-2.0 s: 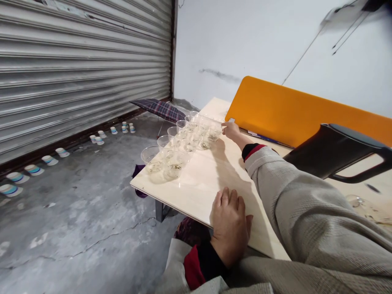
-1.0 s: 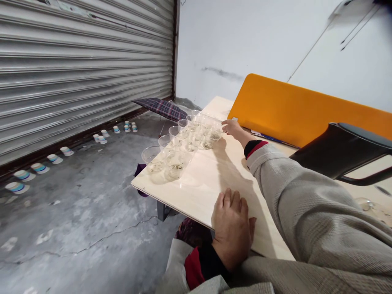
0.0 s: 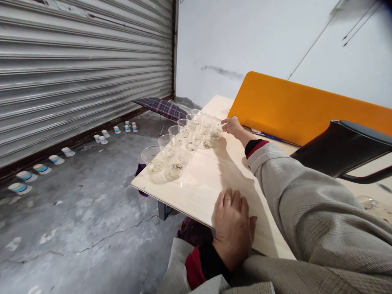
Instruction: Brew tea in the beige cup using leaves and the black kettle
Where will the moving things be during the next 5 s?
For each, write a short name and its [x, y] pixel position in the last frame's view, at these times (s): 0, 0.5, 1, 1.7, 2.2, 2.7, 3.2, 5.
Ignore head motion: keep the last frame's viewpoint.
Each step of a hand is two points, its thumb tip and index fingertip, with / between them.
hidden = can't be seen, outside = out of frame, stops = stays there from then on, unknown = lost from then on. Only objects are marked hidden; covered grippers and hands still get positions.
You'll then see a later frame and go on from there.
clear plastic cup: hidden hidden hidden outside outside outside [290, 197] [276, 189]
beige tea canister: hidden [260, 156] [260, 156] [260, 156] [260, 156] [260, 156] [260, 156] [274, 163]
round wooden lid: hidden hidden [274, 148] [274, 148] [274, 148] [274, 148] [274, 148] [291, 156]
left hand: [254, 215]/[245, 199] [250, 212]/[242, 196] [244, 207]/[237, 193] [244, 206]/[235, 192] [246, 206]/[235, 193] [245, 206]/[234, 192] [243, 207]/[236, 193] [244, 208]/[238, 194]
right hand: [222, 125]/[221, 124] [239, 118]/[235, 114] [315, 211]/[303, 195] outside outside outside [292, 198]/[284, 201] [282, 155]/[286, 143]

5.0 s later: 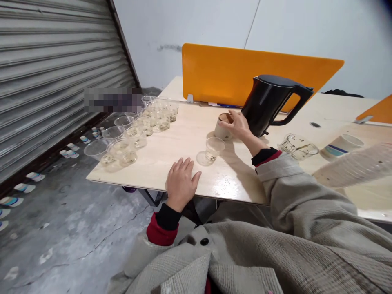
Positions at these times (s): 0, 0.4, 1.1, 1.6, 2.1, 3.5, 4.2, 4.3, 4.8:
beige tea canister: [224, 128] [243, 162] [214, 173] [218, 172] [215, 172] [219, 180] [221, 185] stops
round wooden lid: [227, 118] [250, 153] [223, 168] [260, 163] [266, 167] stops
long gold spoon: [296, 149] [296, 149] [296, 149] [296, 149] [295, 150] [239, 188] [242, 191] [244, 186] [240, 188]
left hand: [198, 171]/[194, 162] [204, 174]/[197, 160] [226, 185]/[213, 156] [226, 187]/[213, 158] [222, 185]/[209, 158] [228, 201]/[214, 163] stops
right hand: [222, 120]/[226, 108] [239, 158]/[245, 138] [216, 171]/[216, 151] [250, 164]/[257, 153] [288, 149]/[304, 142] [248, 194]/[238, 196] [260, 197]/[249, 202] [261, 195]/[252, 198] [248, 183]/[241, 190]

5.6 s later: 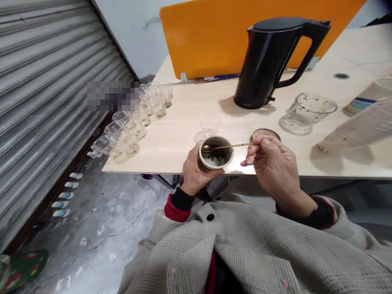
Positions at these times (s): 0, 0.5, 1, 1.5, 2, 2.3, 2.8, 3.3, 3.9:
beige tea canister: [216, 155] [216, 157] [216, 156] [215, 156] [213, 155] [213, 155] [215, 153] [220, 153] [209, 150]
long gold spoon: [230, 146] [235, 148] [235, 146] [235, 144] [233, 156] [234, 161] [242, 156] [250, 148] [225, 130]
right hand: [259, 136]/[255, 143] [248, 135]/[241, 146] [259, 133]/[251, 142] [253, 129]/[245, 138] [242, 160]/[232, 162] [248, 168]/[239, 173] [265, 155]/[257, 158] [278, 146]/[273, 149] [237, 136]/[226, 135]

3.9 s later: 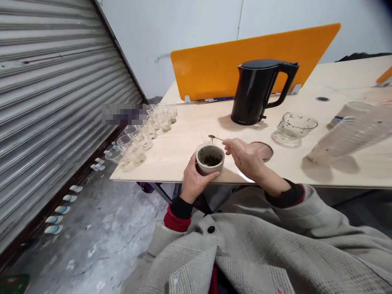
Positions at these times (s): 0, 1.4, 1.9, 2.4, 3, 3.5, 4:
beige tea canister: [209, 160] [209, 161] [210, 160] [214, 162] [210, 164] [218, 163] [230, 120]
round wooden lid: [262, 150] [262, 150] [257, 150] [244, 148] [208, 160] [218, 157] [230, 110]
long gold spoon: [222, 140] hidden [291, 130] stops
left hand: [219, 172]/[201, 150] [218, 172]/[201, 151] [218, 171]/[200, 150] [223, 174]/[206, 151] [223, 174]/[205, 150] [224, 179]/[207, 151] [224, 180]/[217, 161]

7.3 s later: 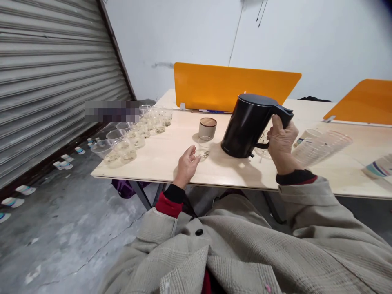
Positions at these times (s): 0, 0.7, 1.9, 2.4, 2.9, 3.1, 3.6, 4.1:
black electric kettle: [247, 126] [257, 147] [246, 153] stops
left hand: [202, 155]/[196, 146] [238, 169]/[223, 146] [238, 160]/[239, 157] stops
right hand: [272, 116]/[277, 123] [295, 124]/[311, 135] [251, 99]/[259, 114] [247, 102]/[257, 118] [245, 103]/[250, 114] [245, 105]/[250, 116] [246, 105]/[252, 117] [256, 102]/[265, 119]

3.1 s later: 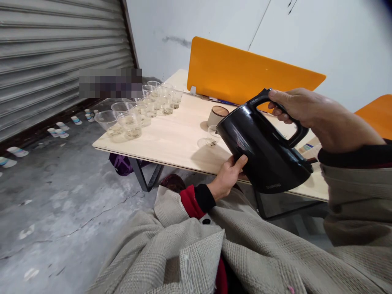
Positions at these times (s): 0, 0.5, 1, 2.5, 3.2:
black electric kettle: [262, 148] [262, 148] [262, 147] hidden [259, 105]
left hand: [248, 154]/[249, 154] [248, 154]/[249, 155] [251, 155]/[249, 152] [201, 139]/[195, 133] [203, 140]/[197, 130]
right hand: [271, 96]/[276, 109] [273, 96]/[279, 109] [285, 94]/[291, 114] unknown

